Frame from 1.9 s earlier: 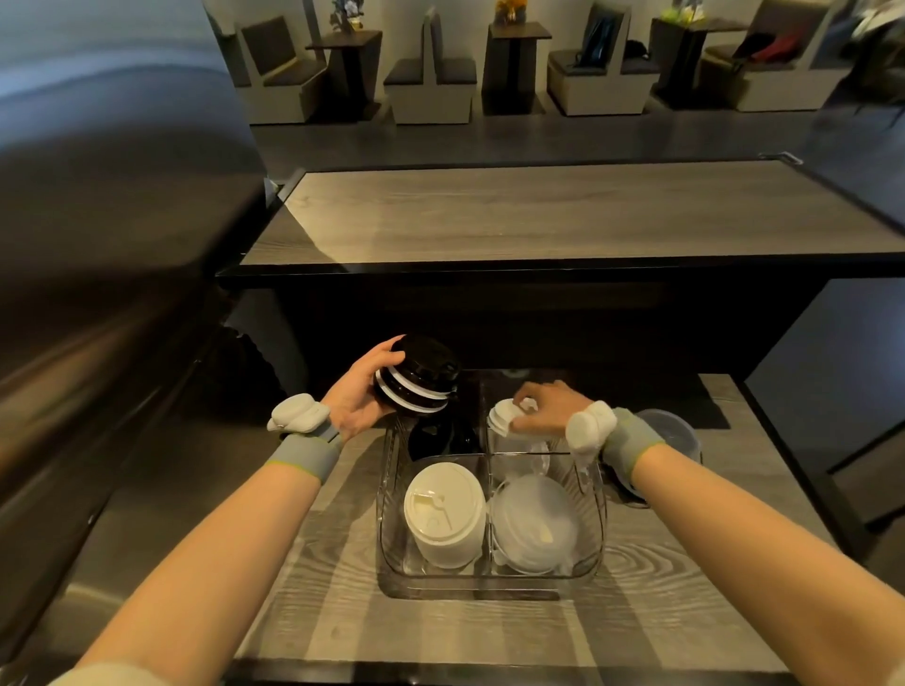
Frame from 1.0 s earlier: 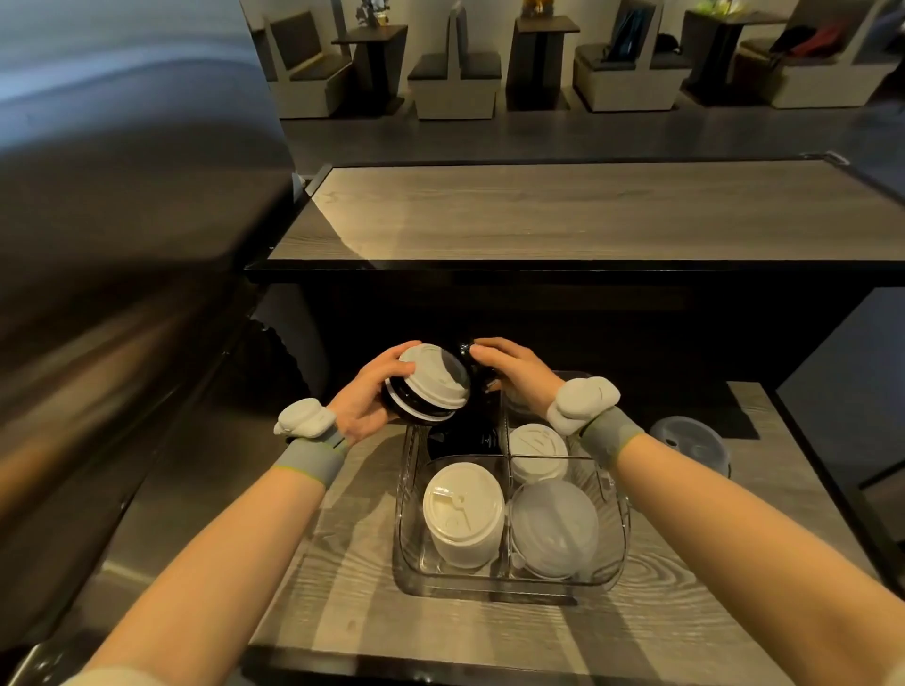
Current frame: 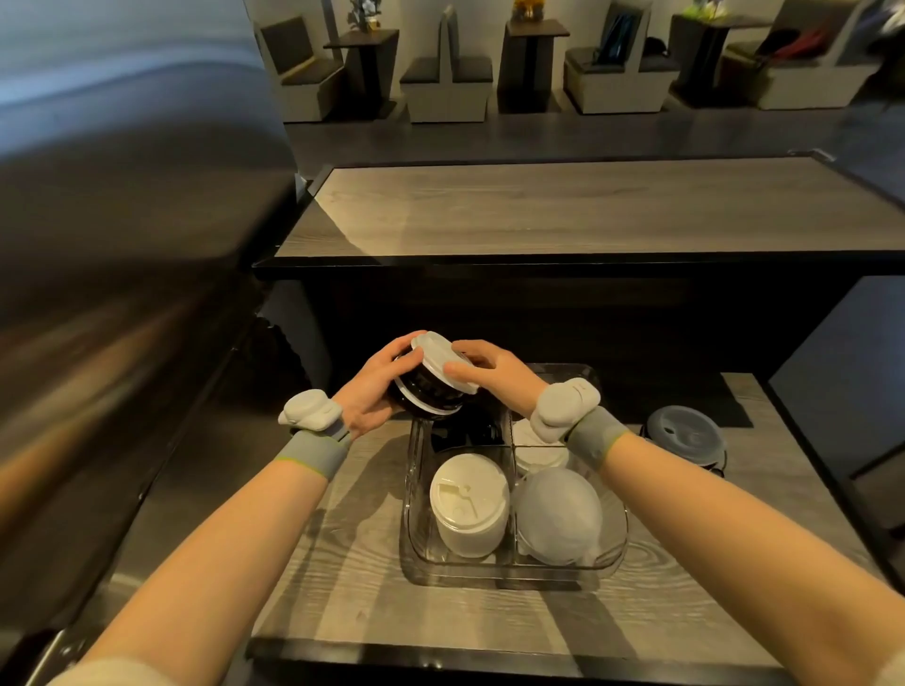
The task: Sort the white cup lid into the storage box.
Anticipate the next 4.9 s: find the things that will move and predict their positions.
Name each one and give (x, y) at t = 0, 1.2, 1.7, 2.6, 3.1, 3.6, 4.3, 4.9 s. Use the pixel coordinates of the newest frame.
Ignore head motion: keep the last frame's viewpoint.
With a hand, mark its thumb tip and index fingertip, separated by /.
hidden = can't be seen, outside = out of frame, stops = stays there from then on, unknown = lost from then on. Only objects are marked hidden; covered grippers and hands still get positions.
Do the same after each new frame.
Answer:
stack of black and white cup lids: (430, 386) (450, 386) (426, 387) (398, 379) (442, 368) (456, 373) (459, 409) (463, 416)
white cup lid: (444, 362) (538, 438) (538, 438) (538, 438) (538, 438) hidden hidden hidden
black cup lid: hidden (459, 370) (450, 365) (465, 426) (465, 426) (465, 426) hidden hidden
white cup lid: hidden hidden (431, 378) (425, 350) (508, 369) (540, 437) stops
left hand: (423, 353)/(433, 335) (443, 352)/(451, 335) (418, 372)/(424, 335) (394, 367)/(398, 330) (438, 359)/(442, 325) (447, 359)/(447, 334) (385, 338)/(386, 333) (614, 345)/(609, 350)
right hand: (446, 365)/(447, 343) (450, 385)/(457, 339) (462, 362)/(454, 350) (443, 370)/(455, 331) (506, 397)/(513, 343) (524, 410)/(526, 368) (452, 437)/(454, 376) (686, 364)/(692, 378)

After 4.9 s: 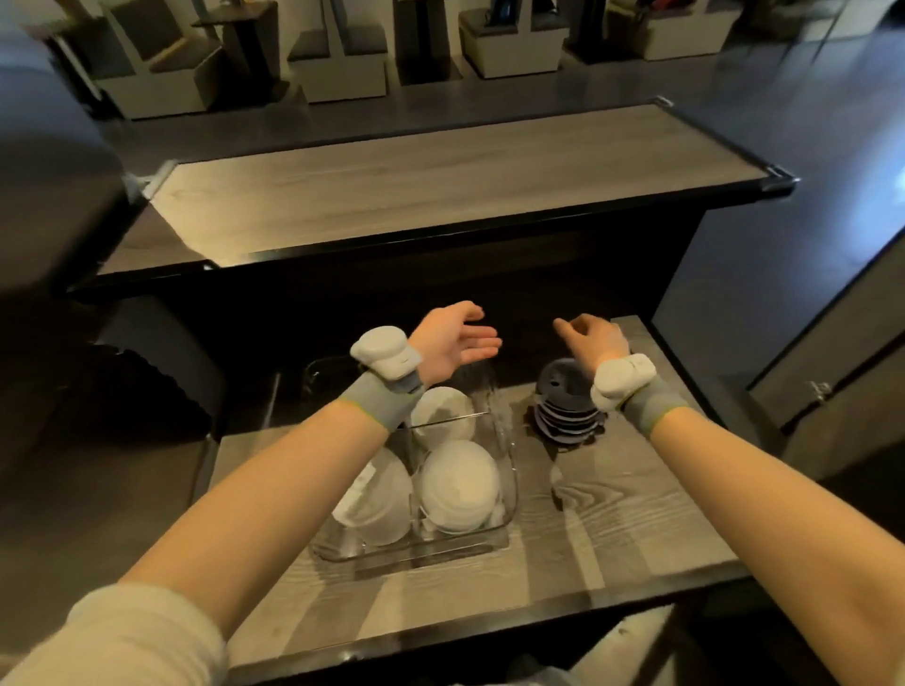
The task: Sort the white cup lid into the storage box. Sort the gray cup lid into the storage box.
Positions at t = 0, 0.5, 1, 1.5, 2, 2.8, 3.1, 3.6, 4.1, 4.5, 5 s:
stack of gray, black and white cup lids: (567, 402) (585, 393) (583, 380) (582, 327) (449, 326) (347, 377) (338, 364) (342, 353) (348, 360) (337, 383) (257, 369)
translucent gray cup lid: (566, 385) (578, 379) (575, 365) (572, 313) (453, 300) (353, 322) (377, 323) (437, 430) (454, 480) stops
black cup lid: hidden hidden hidden hidden hidden hidden (334, 329) (344, 322) (351, 328) (342, 342) (357, 366)
left hand: (479, 313)/(482, 317) (544, 355)/(521, 377) (588, 399)/(528, 388) (547, 309)/(576, 336) (413, 294)/(456, 329) (324, 351)/(355, 361) (316, 347)/(346, 348) (322, 353)/(344, 332) (330, 355)/(341, 335) (325, 371)/(330, 342) (238, 376)/(269, 337)
right hand: (556, 319)/(567, 330) (586, 355)/(581, 377) (573, 361)/(573, 378) (564, 309)/(552, 328) (451, 293)/(431, 316) (345, 332)/(351, 292) (369, 328)/(371, 285) (438, 452)/(413, 413) (385, 340)/(400, 317) (337, 354)/(339, 291) (357, 370)/(363, 337)

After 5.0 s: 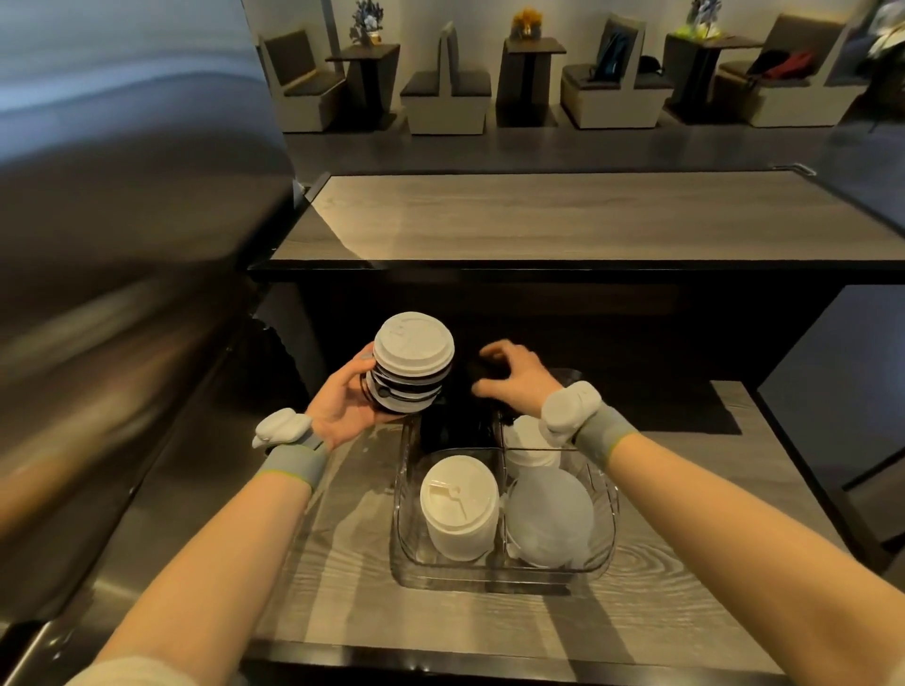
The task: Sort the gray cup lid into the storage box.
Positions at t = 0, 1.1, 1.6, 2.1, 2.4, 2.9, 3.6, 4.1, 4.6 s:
stack of gray, black and white cup lids: (410, 364) (423, 369) (426, 365) (428, 375) (412, 372) (375, 362) (407, 374) (429, 366) (448, 376)
black cup lid: (479, 379) (456, 425) (456, 425) (456, 425) (456, 425) hidden hidden hidden hidden
white cup lid: (413, 342) (449, 314) (528, 421) (531, 438) stops
black cup lid: hidden (426, 349) (432, 347) (438, 350) (447, 321) (446, 414) (455, 426) stops
translucent gray cup lid: hidden hidden hidden hidden (417, 357) (378, 346) (420, 338) (532, 453) (549, 515)
black cup lid: hidden hidden hidden hidden hidden hidden hidden (433, 351) (453, 364)
left hand: (384, 367)/(400, 338) (400, 363)/(414, 336) (407, 366)/(420, 338) (407, 361)/(413, 339) (387, 367)/(393, 344) (344, 361)/(365, 334) (380, 346)/(405, 341) (405, 352)/(410, 349) (422, 363)/(423, 357)
right hand: (471, 383)/(478, 353) (444, 326)/(454, 292) (525, 435)/(532, 393) (430, 371)/(441, 322) (444, 330)/(450, 305) (441, 422)/(441, 391) (417, 354)/(427, 315) (537, 472)/(512, 424) (516, 448)/(527, 427)

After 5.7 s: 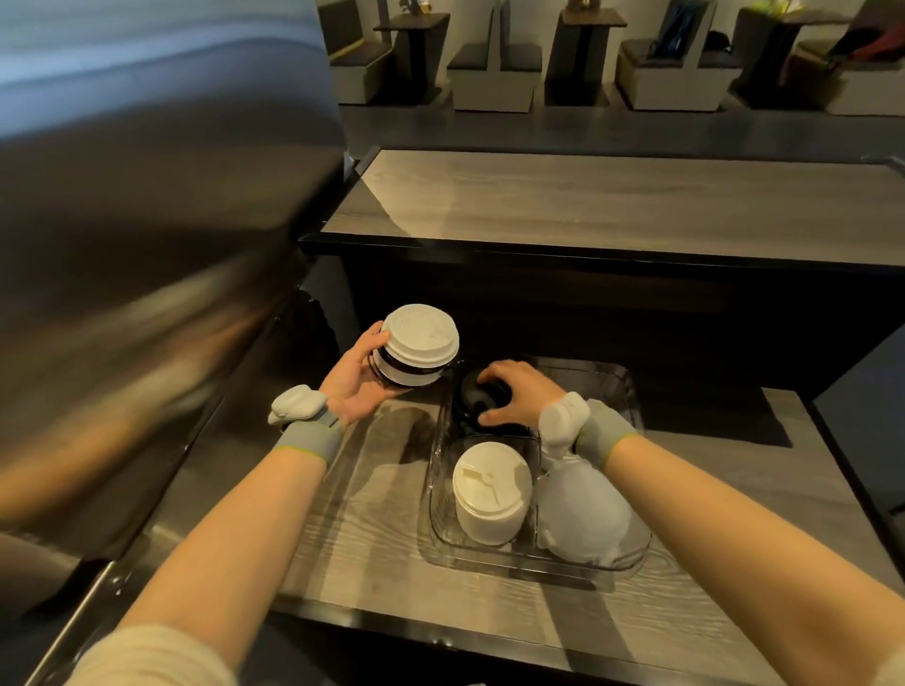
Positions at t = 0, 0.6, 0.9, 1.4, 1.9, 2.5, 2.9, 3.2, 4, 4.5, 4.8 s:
stack of gray, black and white cup lids: (416, 345) (452, 357) (461, 349) (471, 351) (468, 365) (410, 340) (436, 351) (464, 358) (509, 359) (517, 376) (513, 391)
white cup lid: (420, 332) (469, 340) (529, 330) (564, 418) (566, 435) stops
black cup lid: hidden hidden (466, 338) (478, 340) (484, 341) (486, 381) (492, 406) stops
translucent gray cup lid: hidden hidden hidden hidden hidden (411, 335) (437, 347) (479, 348) (578, 424) (585, 510) (585, 510)
white cup lid: hidden hidden hidden hidden hidden hidden hidden hidden (521, 353) (534, 370) (538, 375)
left hand: (391, 338)/(395, 324) (438, 334)/(437, 319) (446, 338)/(441, 317) (454, 338)/(452, 318) (452, 333)/(454, 318) (396, 335)/(397, 314) (418, 332)/(422, 317) (452, 331)/(465, 316) (491, 349)/(495, 323) (498, 364)/(498, 337) (502, 366)/(509, 339)
right hand: (479, 417)/(478, 376) (458, 352)/(470, 312) (523, 326)/(525, 310) (561, 420)/(572, 397) (471, 362)/(488, 310) (483, 406)/(496, 346) (483, 353)/(502, 309) (464, 373)/(487, 309) (587, 444)/(563, 396) (583, 495)/(569, 443) (514, 394)/(524, 336)

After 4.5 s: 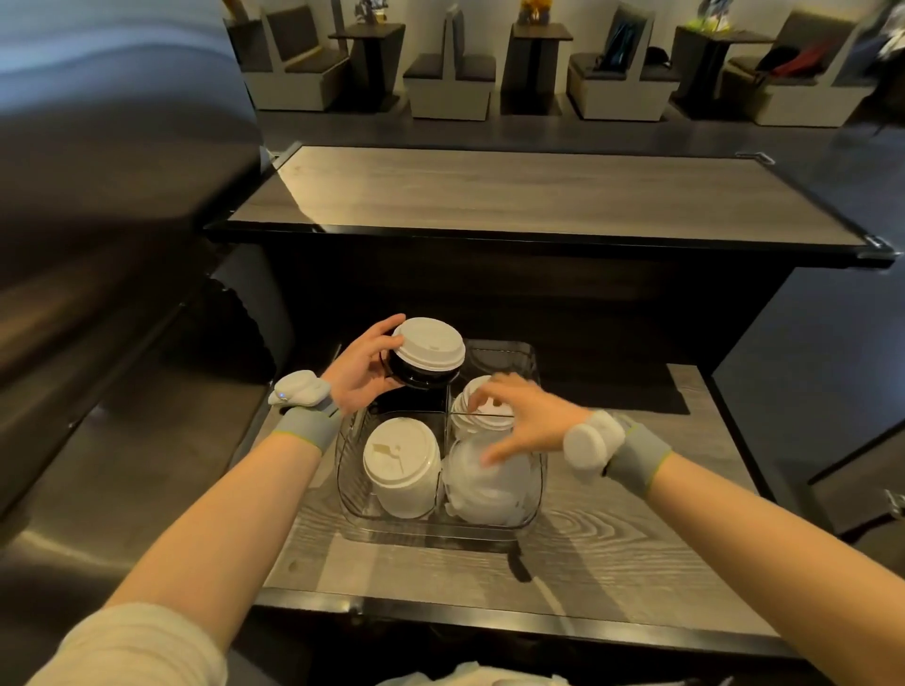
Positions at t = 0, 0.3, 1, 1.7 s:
stack of gray, black and white cup lids: (426, 354) (418, 366) (365, 348) (396, 356)
white cup lid: (428, 342) (423, 343) (473, 394) (471, 412)
left hand: (405, 342)/(408, 318) (405, 342)/(415, 318) (354, 333)/(361, 310) (355, 301)/(358, 297)
right hand: (476, 456)/(468, 411) (412, 366)/(427, 314) (480, 409)/(488, 375) (386, 375)/(401, 317)

